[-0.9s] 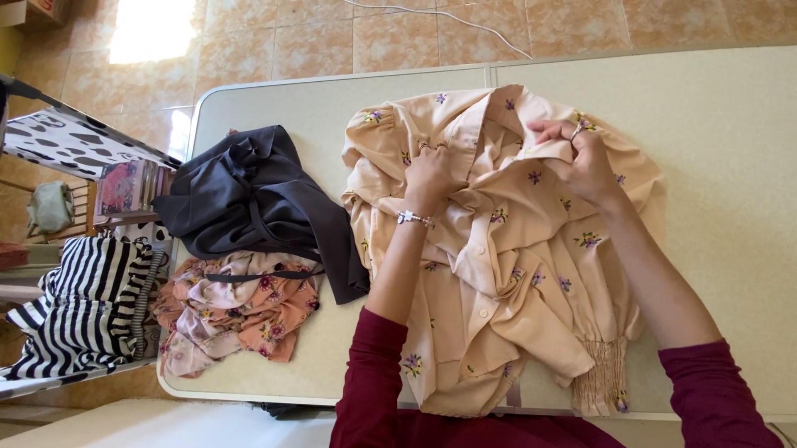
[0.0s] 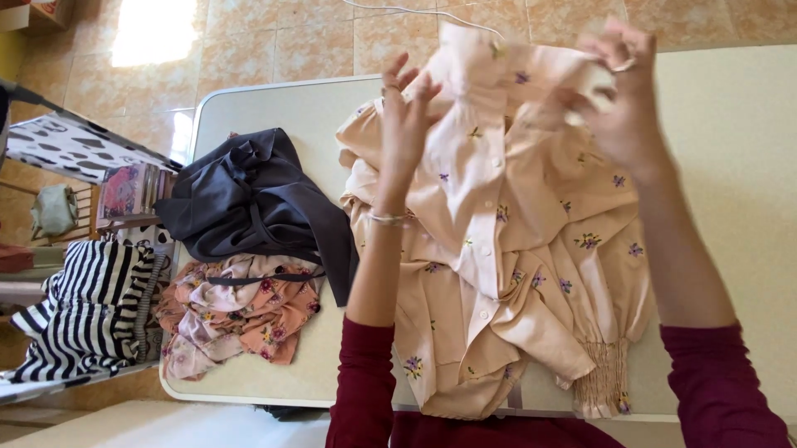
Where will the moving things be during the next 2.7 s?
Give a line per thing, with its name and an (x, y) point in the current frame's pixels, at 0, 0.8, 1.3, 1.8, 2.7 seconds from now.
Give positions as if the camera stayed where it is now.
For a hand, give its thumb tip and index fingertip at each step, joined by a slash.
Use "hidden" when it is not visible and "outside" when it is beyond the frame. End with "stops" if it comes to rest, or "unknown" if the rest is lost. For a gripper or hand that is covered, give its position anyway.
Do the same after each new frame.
left hand: (421, 80)/(411, 55) (476, 162)/(451, 155) (459, 143)/(458, 144) (472, 156)/(464, 145) (408, 127)/(399, 116)
right hand: (563, 92)/(588, 42) (510, 150)/(524, 144) (480, 153)/(493, 153) (483, 151)/(490, 152) (551, 129)/(561, 127)

